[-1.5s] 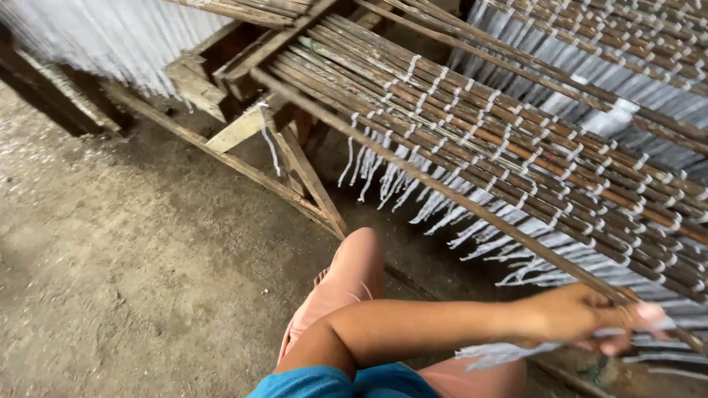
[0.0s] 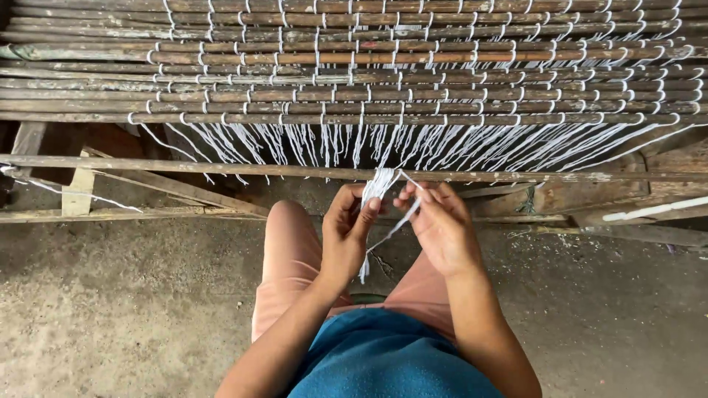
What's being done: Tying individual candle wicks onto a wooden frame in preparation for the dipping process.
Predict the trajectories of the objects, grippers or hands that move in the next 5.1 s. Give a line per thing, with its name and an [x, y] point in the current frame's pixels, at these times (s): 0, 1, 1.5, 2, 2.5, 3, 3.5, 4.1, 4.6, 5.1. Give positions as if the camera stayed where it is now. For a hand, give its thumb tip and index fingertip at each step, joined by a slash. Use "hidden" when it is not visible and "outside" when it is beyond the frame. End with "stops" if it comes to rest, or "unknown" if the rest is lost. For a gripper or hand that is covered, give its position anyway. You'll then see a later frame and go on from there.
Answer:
bundle of white wicks: [378, 188] [367, 189] [353, 188] [366, 188] [375, 183] [374, 181] [355, 185] [352, 185] [367, 185] [368, 184]
left hand: [378, 198]/[382, 198] [378, 197]/[381, 209] [363, 195]/[365, 197] [370, 196]/[368, 204] [375, 192]/[380, 192] [371, 193]/[378, 193] [357, 196]/[360, 205] [357, 199]/[358, 206] [364, 196]/[369, 194] [363, 194]/[370, 192]
right hand: [421, 196]/[417, 191] [508, 190]/[497, 205] [672, 184]/[651, 194] [516, 210]/[501, 221] [387, 185]/[385, 182] [390, 195]/[385, 179] [519, 183]/[490, 191] [598, 181]/[578, 193] [386, 208]/[380, 209] [405, 188]/[400, 187]

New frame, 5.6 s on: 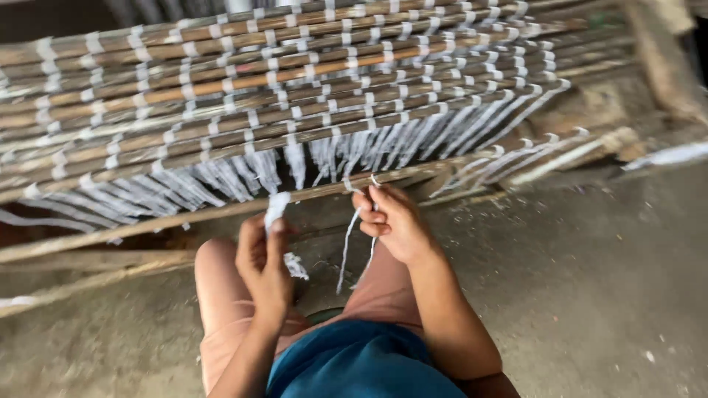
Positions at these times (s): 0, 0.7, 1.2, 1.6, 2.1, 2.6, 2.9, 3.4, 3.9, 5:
bundle of white wicks: [275, 210] [273, 211] [275, 210] [282, 207] [280, 208] [281, 209] [281, 210] [272, 207] [270, 222] [259, 216]
left hand: [275, 223]/[280, 223] [276, 226]/[281, 228] [269, 218]/[287, 223] [277, 217]/[287, 215] [279, 219]/[291, 213] [278, 222]/[290, 216] [281, 222]/[293, 214] [261, 218]/[270, 214] [301, 231]/[294, 229] [263, 230]/[277, 219]
right hand: [372, 185]/[366, 192] [453, 168]/[444, 180] [368, 215]/[365, 221] [293, 206]/[288, 206] [284, 208]/[281, 209] [299, 198]/[296, 203] [288, 203]/[287, 208] [316, 202]/[315, 195] [326, 207]/[323, 206] [345, 191]/[331, 202]

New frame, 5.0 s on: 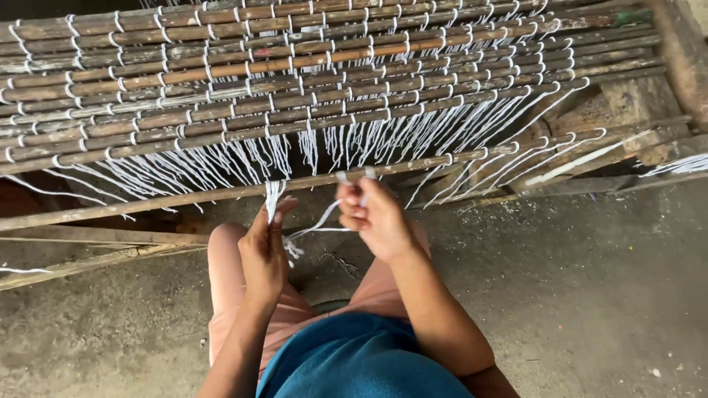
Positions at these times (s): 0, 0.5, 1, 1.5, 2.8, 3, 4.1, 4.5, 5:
bundle of white wicks: [273, 199] [273, 200] [281, 195] [281, 194] [227, 199] [233, 203] [236, 204] [218, 199] [200, 211]
left hand: [277, 214]/[291, 203] [281, 212]/[296, 200] [274, 215]/[289, 208] [272, 211]/[283, 211] [225, 206]/[236, 212] [238, 213]/[250, 215] [235, 213]/[244, 215] [199, 211]/[205, 207] [197, 223]/[202, 219]
right hand: [359, 179]/[345, 189] [389, 180]/[357, 198] [307, 208]/[298, 212] [298, 188]/[298, 187] [323, 200]/[320, 190] [284, 230]/[271, 177] [299, 278]/[304, 277] [243, 200]/[240, 196] [232, 206]/[226, 203]

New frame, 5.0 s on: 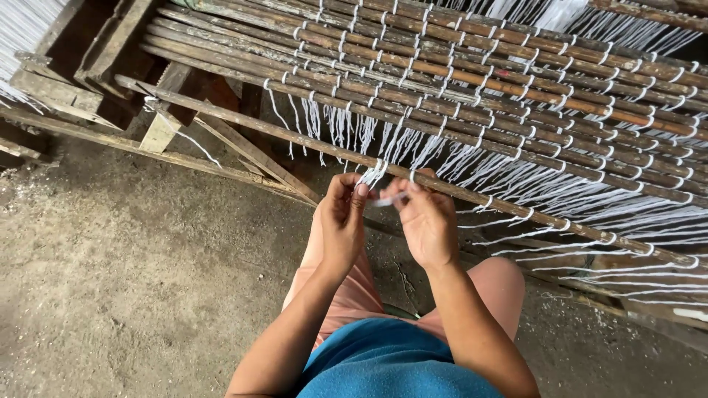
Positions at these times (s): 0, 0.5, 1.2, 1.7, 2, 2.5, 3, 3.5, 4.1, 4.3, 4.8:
bundle of white wicks: [372, 176] [374, 178] [374, 181] [369, 188] [371, 186] [341, 160] [330, 150] [334, 159] [341, 167] [341, 169] [292, 141]
left hand: [366, 184]/[368, 182] [364, 192]/[371, 191] [364, 194]/[370, 195] [368, 206]/[371, 202] [371, 210]/[373, 205] [326, 174]/[331, 174] [319, 160]/[329, 160] [331, 174]/[338, 176] [337, 191]/[340, 189] [329, 191]/[337, 186] [280, 155]/[289, 153]
right hand: [401, 185]/[396, 180] [391, 177]/[392, 177] [403, 185]/[407, 183] [369, 203]/[373, 193] [370, 199]/[375, 191] [406, 201]/[410, 201] [412, 175]/[388, 168] [436, 179]/[408, 181] [367, 227]/[371, 226] [350, 245]/[351, 248] [359, 174]/[343, 169]

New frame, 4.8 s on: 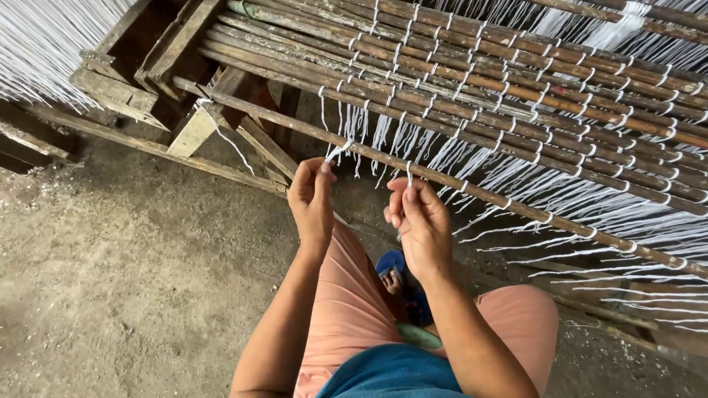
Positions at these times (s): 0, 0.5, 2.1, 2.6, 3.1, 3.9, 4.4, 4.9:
long thin wooden rod: [448, 181] [448, 181] hidden hidden [462, 177] [519, 123] stops
long thin wooden rod: [625, 8] [625, 8] [625, 8] [625, 8] [625, 8] [599, 8] outside [660, 24]
bundle of white wicks: [619, 27] [619, 27] [619, 27] [619, 27] [619, 27] [619, 27] outside [661, 64]
row of rods with hanging wicks: [503, 94] [503, 94] [503, 94] [503, 94] [496, 120] [528, 78] stops
right hand: [408, 188]/[389, 183] [365, 251]/[366, 267] outside outside outside outside outside unknown

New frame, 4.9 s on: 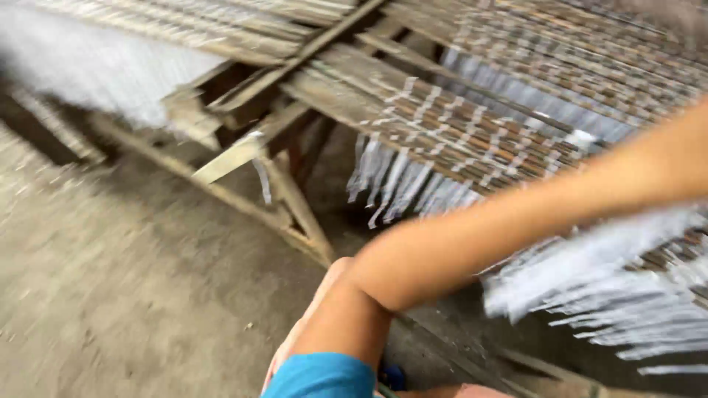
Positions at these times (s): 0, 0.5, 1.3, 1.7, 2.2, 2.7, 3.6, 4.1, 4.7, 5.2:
long thin wooden rod: [592, 151] [519, 251] [479, 278] stops
bundle of white wicks: [591, 180] [524, 274] [483, 294] [483, 293] [481, 292] [468, 283] [425, 264] [419, 268] [420, 270] [438, 279]
left hand: [706, 151]/[698, 169] [526, 272]/[525, 286] [489, 307]/[487, 303] [486, 305]/[484, 304] [480, 300]/[484, 299] [464, 291]/[469, 287] [446, 284]/[441, 280] [446, 285]/[440, 283] [447, 289]/[443, 288] [445, 292]/[443, 292]

